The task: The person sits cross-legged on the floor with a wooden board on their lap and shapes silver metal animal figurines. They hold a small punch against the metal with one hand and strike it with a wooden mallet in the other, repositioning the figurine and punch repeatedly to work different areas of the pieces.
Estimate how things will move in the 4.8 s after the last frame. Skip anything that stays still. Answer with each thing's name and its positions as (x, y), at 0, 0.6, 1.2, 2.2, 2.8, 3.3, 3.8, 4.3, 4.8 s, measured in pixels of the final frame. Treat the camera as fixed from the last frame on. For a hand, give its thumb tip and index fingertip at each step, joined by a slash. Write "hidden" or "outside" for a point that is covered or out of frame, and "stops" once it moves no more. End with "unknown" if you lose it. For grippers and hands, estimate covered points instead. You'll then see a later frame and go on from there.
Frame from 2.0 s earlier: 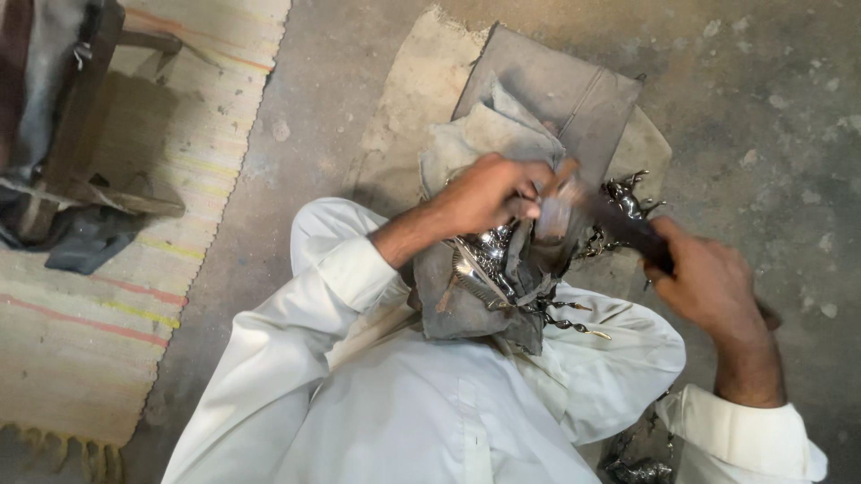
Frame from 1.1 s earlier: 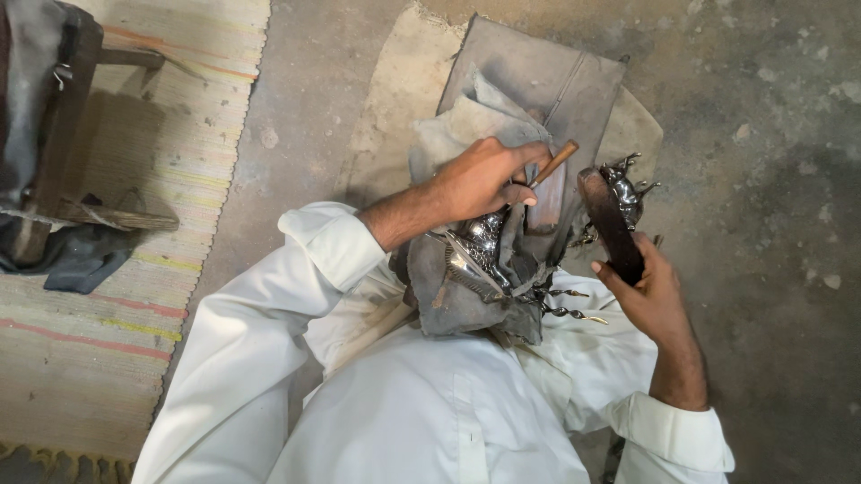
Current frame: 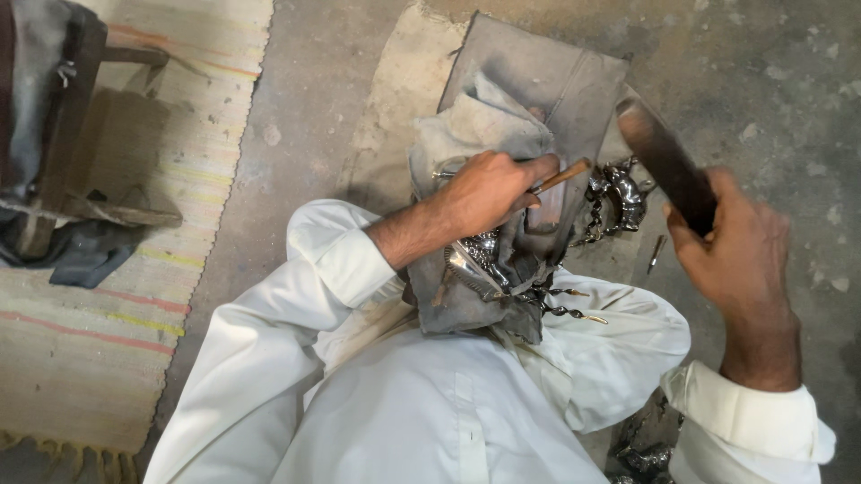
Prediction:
dark wooden mallet stick: (689, 192) (700, 216) (672, 229) (710, 175) (700, 199) (662, 240) (725, 218) (693, 197) (740, 160)
small brown punch: (558, 177) (573, 188) (560, 171) (533, 179) (551, 179) (576, 193) (570, 181) (558, 177) (549, 168)
left hand: (534, 203)/(546, 171) (539, 210)/(556, 184) (537, 198)/(547, 167) (528, 202)/(515, 181) (535, 208)/(538, 177) (541, 212)/(561, 189) (540, 206)/(561, 176) (535, 203)/(544, 175) (533, 198)/(537, 169)
right hand: (669, 213)/(695, 192) (651, 241)/(676, 223) (645, 239)/(672, 226) (671, 191)/(711, 173) (669, 214)/(700, 204) (645, 261)/(669, 240) (674, 234)/(700, 224) (679, 208)/(699, 194) (689, 182)/(725, 166)

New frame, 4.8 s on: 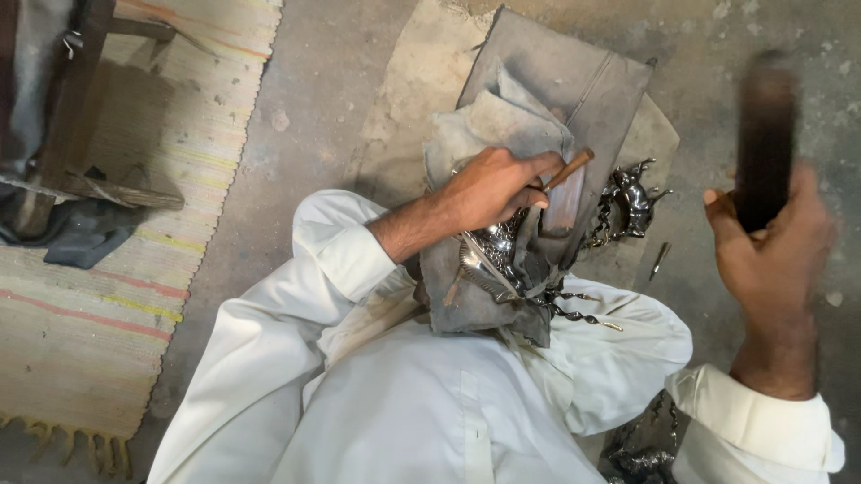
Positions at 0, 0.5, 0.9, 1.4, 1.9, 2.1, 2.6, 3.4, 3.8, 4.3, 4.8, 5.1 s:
dark wooden mallet stick: (763, 175) (747, 223) (702, 230) (701, 240) (704, 233) (677, 255) (692, 234) (681, 208) (665, 233) (658, 237) (698, 197) (678, 164)
small brown punch: (566, 171) (575, 186) (570, 184) (571, 196) (570, 182) (567, 181) (572, 190) (553, 171) (522, 118) (567, 174) (563, 163) (549, 147)
left hand: (548, 201)/(554, 172) (547, 210)/(567, 182) (545, 214)/(559, 184) (539, 218)/(558, 197) (542, 212)/(558, 183) (540, 209)/(554, 179) (541, 212)/(558, 190) (532, 196)/(541, 176) (525, 165)/(526, 134) (541, 208)/(552, 181) (539, 199)/(551, 170) (535, 187)/(534, 159)
right hand: (709, 194)/(746, 180) (707, 238)/(744, 237) (700, 245)/(711, 223) (693, 253)/(713, 234) (686, 241)/(711, 225) (669, 269)/(677, 237) (672, 250)/(697, 237) (677, 225)/(685, 190) (642, 255)/(668, 235) (628, 251)/(660, 236) (677, 216)/(705, 185) (674, 189)/(681, 148)

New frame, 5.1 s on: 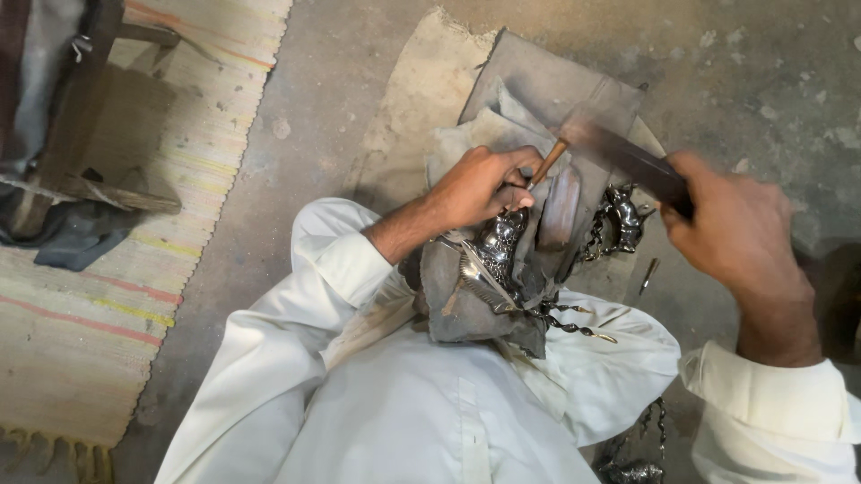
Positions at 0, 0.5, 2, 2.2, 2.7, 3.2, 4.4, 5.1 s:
dark wooden mallet stick: (669, 184) (663, 152) (670, 158) (684, 160) (679, 115) (681, 90) (595, 318) (571, 322)
small brown punch: (546, 164) (526, 160) (541, 155) (542, 155) (520, 149) (506, 151) (483, 152) (519, 156)
left hand: (532, 202)/(532, 175) (524, 196)/(514, 171) (528, 190)/(539, 170) (528, 190)/(535, 174) (523, 189)/(512, 164) (516, 190)/(499, 171) (502, 183)/(490, 172) (501, 174)/(498, 163)
right hand: (665, 208)/(672, 169) (656, 170)/(643, 123) (656, 179)/(667, 143) (678, 181)/(678, 141) (655, 127)/(642, 90) (641, 104)/(622, 68) (574, 299)/(578, 303) (547, 294)/(549, 304)

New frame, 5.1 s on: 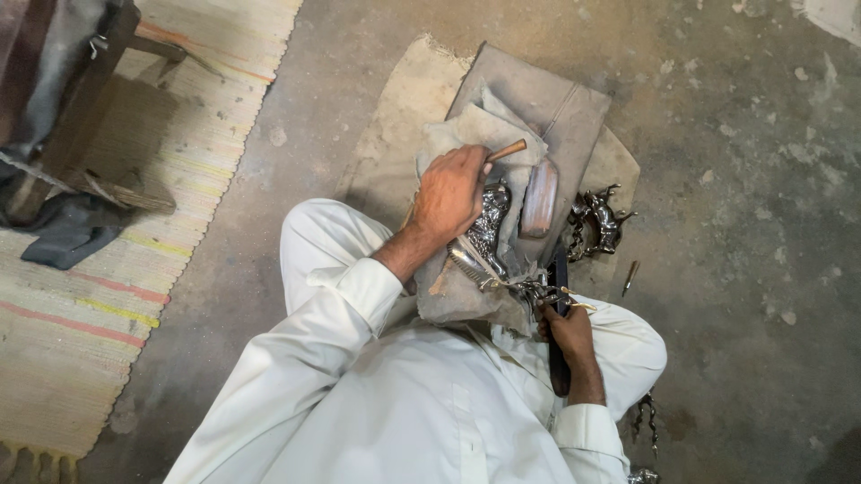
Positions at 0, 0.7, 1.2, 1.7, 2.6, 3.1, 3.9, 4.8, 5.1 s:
dark wooden mallet stick: (558, 323) (542, 328) (546, 327) (566, 307) (606, 314) (653, 197) (661, 170) (657, 245) (613, 279)
small brown punch: (502, 152) (503, 147) (502, 160) (511, 173) (490, 166) (509, 182) (506, 185) (419, 160) (445, 174)
left hand: (485, 169)/(483, 159) (490, 161)/(487, 150) (481, 178)/(483, 167) (489, 191)/(490, 176) (505, 202)/(499, 178) (514, 208)/(498, 193) (515, 207)/(497, 192) (423, 178)/(435, 173) (454, 204)/(456, 176)
right hand: (534, 296)/(536, 306) (530, 293)/(534, 284) (536, 305)/(537, 293) (552, 288)/(560, 277) (595, 312)/(589, 294) (624, 200)/(647, 180) (654, 176)/(637, 152) (620, 267)/(625, 247) (588, 283)/(587, 274)

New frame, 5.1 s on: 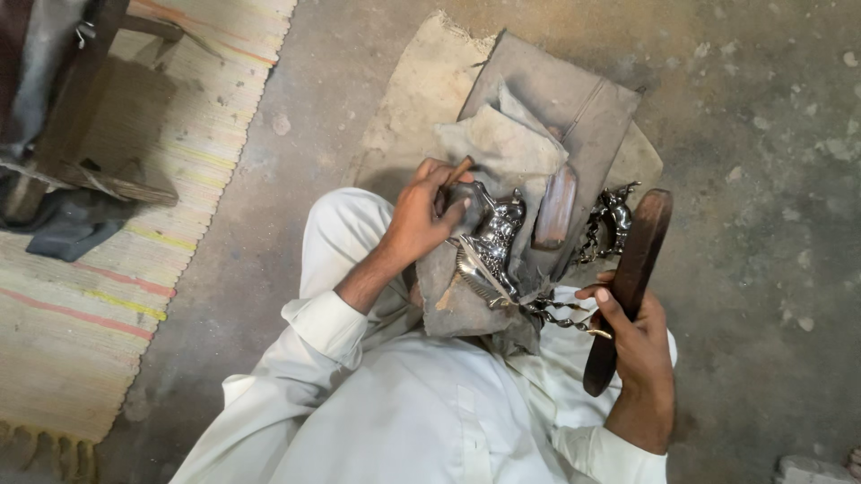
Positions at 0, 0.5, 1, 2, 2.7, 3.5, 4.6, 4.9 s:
dark wooden mallet stick: (627, 289) (627, 305) (602, 333) (563, 329) (592, 334) (596, 272) (650, 205) (638, 198)
small brown punch: (456, 173) (450, 242) (447, 272) (407, 271) (415, 188) (466, 195) (476, 190) (493, 201)
silver animal figurine: (494, 245) (485, 261) (479, 276) (463, 260) (464, 260) (463, 267) stops
left hand: (464, 206)/(467, 176) (451, 305)/(456, 236) (430, 313)/(435, 266) (421, 249)/(422, 241) (421, 208)/(425, 193) (485, 224)/(463, 211) (488, 221)/(474, 203) (494, 230)/(483, 214)
right hand: (601, 292)/(599, 281) (612, 299)/(604, 295) (556, 341)/(580, 321) (515, 345)/(537, 326) (573, 325)/(570, 316) (574, 296)/(574, 264) (638, 231)/(617, 185) (631, 216)/(636, 170)

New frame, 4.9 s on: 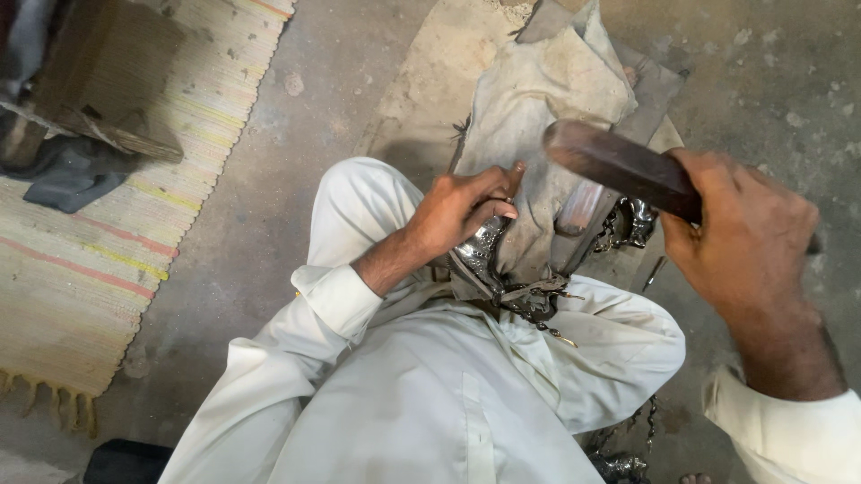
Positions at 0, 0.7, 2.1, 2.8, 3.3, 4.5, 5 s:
dark wooden mallet stick: (673, 188) (738, 238) (685, 205) (661, 160) (656, 162) (687, 178) (715, 184)
small brown punch: (515, 181) (538, 207) (521, 182) (473, 193) (483, 197) (515, 189) (547, 184)
left hand: (513, 211)/(503, 194) (508, 221)/(536, 203) (516, 209)/(513, 184) (496, 208)/(482, 193) (505, 211)/(488, 194) (521, 209)/(504, 195) (533, 212)/(530, 188)
right hand: (662, 207)/(676, 158) (698, 249)/(745, 230) (681, 219)/(676, 177) (646, 165)/(621, 140) (645, 180)/(631, 134) (682, 196)/(669, 157) (693, 202)/(705, 158)

